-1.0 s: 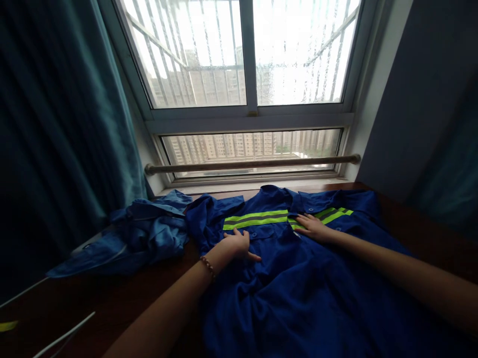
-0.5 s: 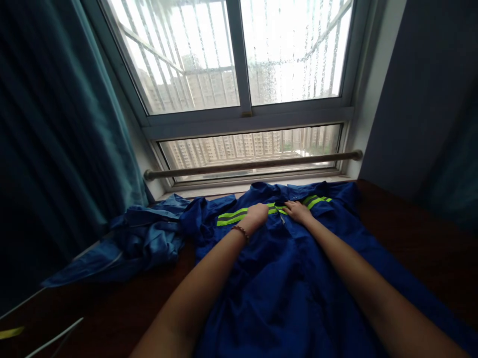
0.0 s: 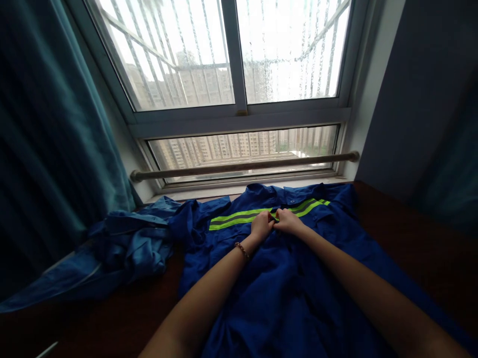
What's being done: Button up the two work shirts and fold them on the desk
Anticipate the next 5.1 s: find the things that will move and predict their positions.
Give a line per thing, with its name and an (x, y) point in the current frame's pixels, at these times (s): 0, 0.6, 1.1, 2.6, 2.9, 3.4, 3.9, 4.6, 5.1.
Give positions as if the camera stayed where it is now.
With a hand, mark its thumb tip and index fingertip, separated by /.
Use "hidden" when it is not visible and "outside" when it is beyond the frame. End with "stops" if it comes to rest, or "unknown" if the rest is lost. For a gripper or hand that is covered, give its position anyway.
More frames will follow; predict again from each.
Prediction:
left hand: (272, 221)/(271, 219) (271, 220)/(270, 219) (272, 220)/(272, 220) (272, 216)/(270, 215) (273, 214)/(269, 213) (274, 213)/(271, 215) (269, 214)/(266, 214) (273, 218)/(266, 212) (267, 215)/(267, 207)
right hand: (275, 224)/(278, 218) (280, 214)/(280, 214) (278, 220)/(277, 217) (274, 214)/(272, 213) (276, 210)/(273, 210) (273, 216)/(276, 216) (272, 218)/(275, 216) (273, 218)/(275, 216) (278, 231)/(278, 224)

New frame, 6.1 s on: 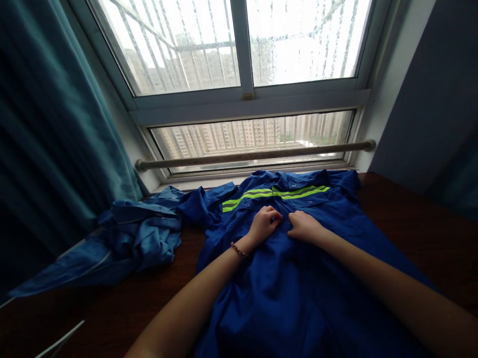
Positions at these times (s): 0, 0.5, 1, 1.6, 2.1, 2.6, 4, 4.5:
left hand: (280, 221)/(284, 221) (284, 223)/(282, 221) (286, 224)/(284, 222) (285, 219)/(280, 221) (286, 223)/(281, 221) (282, 214)/(280, 213) (292, 244)/(289, 242) (290, 240)/(286, 237)
right hand: (292, 232)/(290, 226) (290, 217)/(289, 220) (285, 218)/(281, 219) (284, 220)/(285, 222) (287, 217)/(288, 218) (286, 227)/(288, 227) (296, 233)/(291, 235) (291, 238)/(290, 239)

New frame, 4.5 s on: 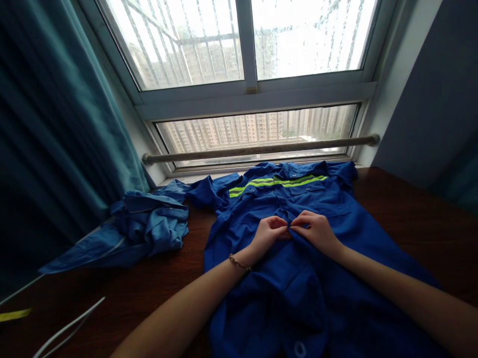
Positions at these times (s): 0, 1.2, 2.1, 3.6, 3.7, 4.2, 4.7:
right hand: (293, 226)/(291, 227) (292, 221)/(295, 228) (302, 263)/(304, 244) (298, 218)/(292, 217) (298, 219)/(291, 219) (293, 225)/(291, 225) (290, 229)/(295, 223)

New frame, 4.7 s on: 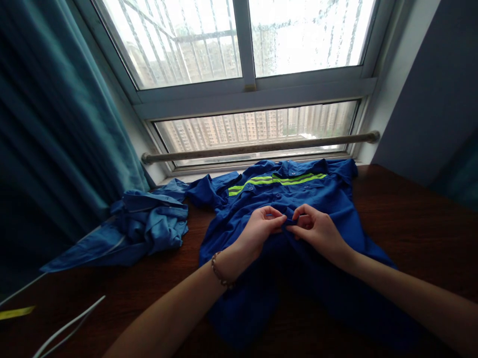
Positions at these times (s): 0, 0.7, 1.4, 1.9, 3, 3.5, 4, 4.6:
left hand: (292, 219)/(283, 219) (291, 228)/(285, 213) (289, 233)/(285, 215) (293, 233)/(285, 216) (278, 216)/(268, 199) (292, 236)/(289, 230) (295, 251)/(291, 245) (291, 227)/(286, 225)
right hand: (288, 228)/(293, 222) (293, 217)/(297, 222) (290, 216)/(294, 225) (290, 216)/(299, 226) (304, 217)/(291, 211) (297, 213)/(294, 206) (297, 212)/(293, 208) (292, 219)/(292, 224)

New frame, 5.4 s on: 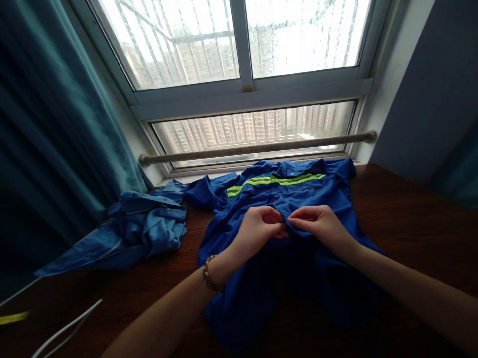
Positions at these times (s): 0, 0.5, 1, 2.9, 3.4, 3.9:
dark blue work shirt with reflective stripes: (286, 221) (285, 221) (286, 221) hidden hidden (308, 274)
left hand: (290, 227)/(286, 222) (286, 218)/(280, 220) (286, 220)/(276, 216) unknown

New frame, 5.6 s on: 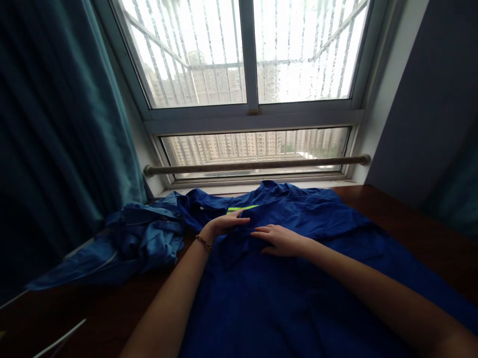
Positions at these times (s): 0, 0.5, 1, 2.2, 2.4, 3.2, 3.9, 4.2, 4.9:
left hand: (250, 220)/(254, 214) (229, 216)/(225, 211) (231, 222)/(226, 214) (230, 220)/(232, 216) (230, 216)/(230, 213) (217, 208)/(216, 204) (253, 189)/(246, 179) (287, 212)/(280, 194) (252, 211)/(246, 209)
right hand: (264, 254)/(251, 235) (280, 228)/(268, 223) (296, 204)/(291, 195) (315, 203)/(314, 201) (315, 201)/(316, 196) (305, 205)/(309, 200) (282, 191)/(276, 190) (288, 195)/(288, 186) (337, 201)/(341, 201)

